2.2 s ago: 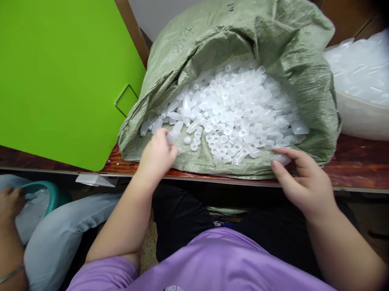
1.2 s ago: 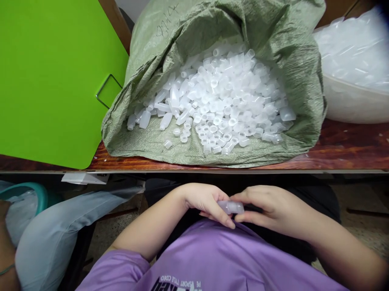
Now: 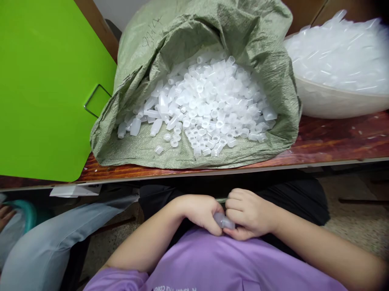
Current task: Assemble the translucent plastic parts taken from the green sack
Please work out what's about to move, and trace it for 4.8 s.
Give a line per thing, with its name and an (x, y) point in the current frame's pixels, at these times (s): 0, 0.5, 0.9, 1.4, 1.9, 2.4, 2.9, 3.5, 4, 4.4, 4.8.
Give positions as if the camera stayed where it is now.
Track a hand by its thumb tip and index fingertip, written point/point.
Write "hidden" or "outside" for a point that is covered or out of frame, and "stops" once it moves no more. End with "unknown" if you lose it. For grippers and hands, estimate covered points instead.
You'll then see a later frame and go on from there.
translucent plastic bottle: (221, 219) (216, 189) hidden hidden hidden hidden hidden hidden hidden hidden hidden
clear plastic cap: (230, 224) (223, 187) hidden hidden hidden hidden hidden hidden hidden hidden hidden
translucent plastic bottle: (156, 127) (156, 127) (156, 127) (157, 123) (203, 182) (209, 198) (212, 195) (211, 198) hidden hidden hidden
clear plastic cap: (260, 137) (260, 137) (260, 137) (264, 136) (224, 189) (220, 202) (221, 197) (219, 200) hidden hidden hidden
left hand: (218, 235)/(216, 228) (220, 209)/(217, 193) (183, 158)/(188, 158) (161, 130)/(154, 119) (208, 177)/(198, 177) (207, 182)/(207, 193) (207, 181)/(210, 190) (209, 185)/(211, 193) (201, 184)/(204, 178) (146, 125)/(138, 116) (142, 130)/(127, 120)
right hand: (226, 228)/(235, 223) (233, 198)/(234, 192) (262, 141)/(270, 134) (261, 140)/(268, 133) (227, 200)/(220, 187) (223, 206)/(221, 206) (224, 199)/(220, 196) (219, 201)/(219, 202) (249, 165)/(247, 158) (250, 140)/(256, 132) (255, 142)/(261, 128)

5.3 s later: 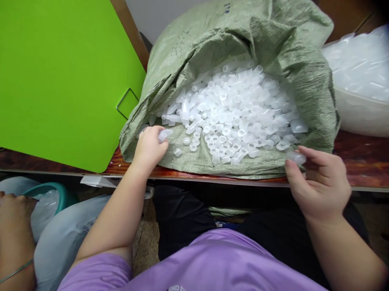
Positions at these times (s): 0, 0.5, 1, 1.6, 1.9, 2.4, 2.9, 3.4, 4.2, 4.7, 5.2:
translucent plastic bottle: (163, 135) (231, 189) (233, 192) (239, 195) (244, 200) (235, 196) hidden hidden hidden hidden hidden
translucent plastic bottle: hidden (216, 193) (215, 194) (214, 189) (217, 195) (212, 189) (230, 202) (230, 215) (226, 228) (223, 228) (231, 225)
clear plastic cap: (296, 158) (253, 205) (245, 202) (255, 200) (259, 206) (246, 204) hidden hidden hidden hidden hidden
clear plastic cap: hidden (255, 153) (255, 153) (255, 153) (255, 153) (255, 153) (255, 154) (240, 209) (238, 221) (236, 222) (248, 224)
left hand: (166, 141)/(166, 133) (229, 178)/(220, 173) (229, 182)/(219, 184) (238, 194)/(224, 189) (241, 199)/(226, 192) (234, 196)/(224, 189) (234, 202)/(238, 196) (237, 227)/(243, 213) (244, 248)/(244, 235) (241, 247)/(242, 233) (250, 252)/(257, 233)
right hand: (283, 164)/(298, 149) (253, 212)/(253, 203) (258, 219)/(245, 217) (258, 205)/(248, 201) (262, 194)/(250, 205) (246, 213)/(242, 207) (251, 157)/(249, 150) (242, 217)/(232, 203) (251, 231)/(236, 232) (244, 231)/(233, 227) (245, 211)/(241, 222)

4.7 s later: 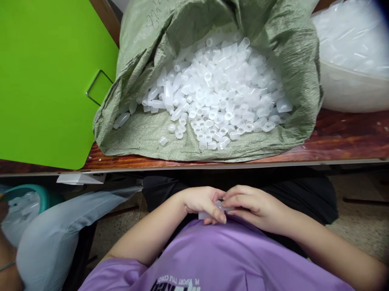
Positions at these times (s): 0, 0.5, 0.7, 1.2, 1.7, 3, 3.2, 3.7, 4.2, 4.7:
translucent plastic bottle: (210, 212) (217, 208) (217, 201) (217, 198) hidden hidden hidden hidden hidden hidden
clear plastic cap: (222, 205) (234, 205) (229, 198) (224, 197) hidden hidden hidden hidden hidden hidden
translucent plastic bottle: (122, 120) (122, 120) (122, 120) (122, 120) (122, 120) (189, 159) (205, 177) (213, 197) (216, 200) (216, 193)
clear plastic cap: (224, 143) (224, 143) (224, 143) (224, 143) (224, 143) (227, 164) (234, 177) (229, 195) (235, 200) (233, 190)
left hand: (227, 227)/(229, 214) (236, 230)/(243, 212) (235, 225)/(231, 180) (232, 216)/(224, 182) (223, 201)/(217, 176) (192, 164)/(182, 150) (207, 179)/(202, 170) (214, 183)/(207, 201) (220, 186)/(213, 208) (223, 202)/(224, 186)
right hand: (231, 212)/(221, 209) (231, 193)/(228, 204) (231, 202)/(227, 200) (225, 196)/(223, 197) (231, 152)/(228, 147) (228, 172)/(225, 158) (234, 185)/(230, 174) (242, 203)/(228, 201) (238, 207)/(230, 199) (232, 194)/(229, 188)

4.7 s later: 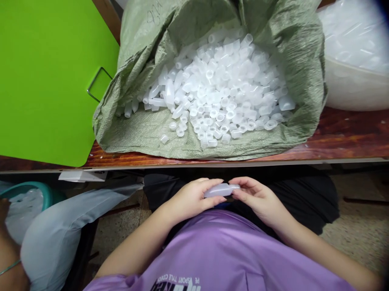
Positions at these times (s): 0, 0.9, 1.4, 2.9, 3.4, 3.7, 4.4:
translucent plastic bottle: (217, 191) (221, 193) (227, 192) (232, 197) (236, 199) (233, 204) (224, 209)
clear plastic cap: (234, 188) (251, 192) (261, 194) hidden (252, 197) (245, 199) (242, 201)
left hand: (225, 200)/(225, 184) (228, 208)/(224, 191) (232, 204)/(228, 189) (236, 207)/(233, 201) (254, 216)/(248, 209) (236, 218)/(232, 226) (237, 209)/(228, 228)
right hand: (233, 192)/(230, 186) (254, 188)/(248, 190) (239, 191)/(240, 191) (379, 129)/(359, 127) (245, 207)/(242, 189) (248, 209)/(241, 193) (237, 192)/(242, 208)

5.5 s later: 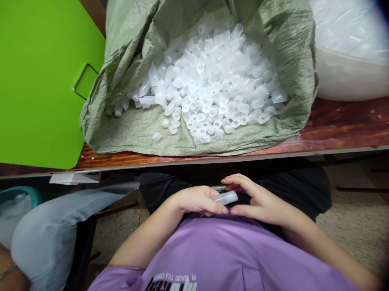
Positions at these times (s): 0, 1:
left hand: (230, 215)/(217, 213) (230, 227)/(213, 221)
right hand: (232, 205)/(226, 192) (221, 199)/(234, 209)

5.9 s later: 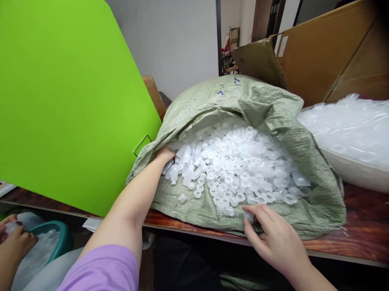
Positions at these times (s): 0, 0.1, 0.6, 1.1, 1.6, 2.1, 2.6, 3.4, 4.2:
bunch of translucent plastic bottles: hidden hidden (162, 161) (207, 254) (231, 280) (235, 280) (230, 274) (226, 265) (227, 261)
clear plastic cap: (249, 215) (250, 216) (251, 217) (247, 264) outside (252, 285) (247, 281) (239, 260) hidden
left hand: (178, 154)/(174, 150) (176, 154)/(173, 149) (168, 169)/(164, 159) (209, 249)/(212, 226) (238, 269)/(239, 261) (238, 264)/(235, 265) (232, 260)/(229, 260) (227, 252)/(226, 251) (227, 245)/(228, 249)
right hand: (247, 221)/(244, 211) (248, 221)/(245, 211) (248, 223)/(246, 212) (249, 273)/(249, 257) outside outside (250, 277)/(247, 277) (243, 264)/(242, 262) (263, 204)/(268, 195)

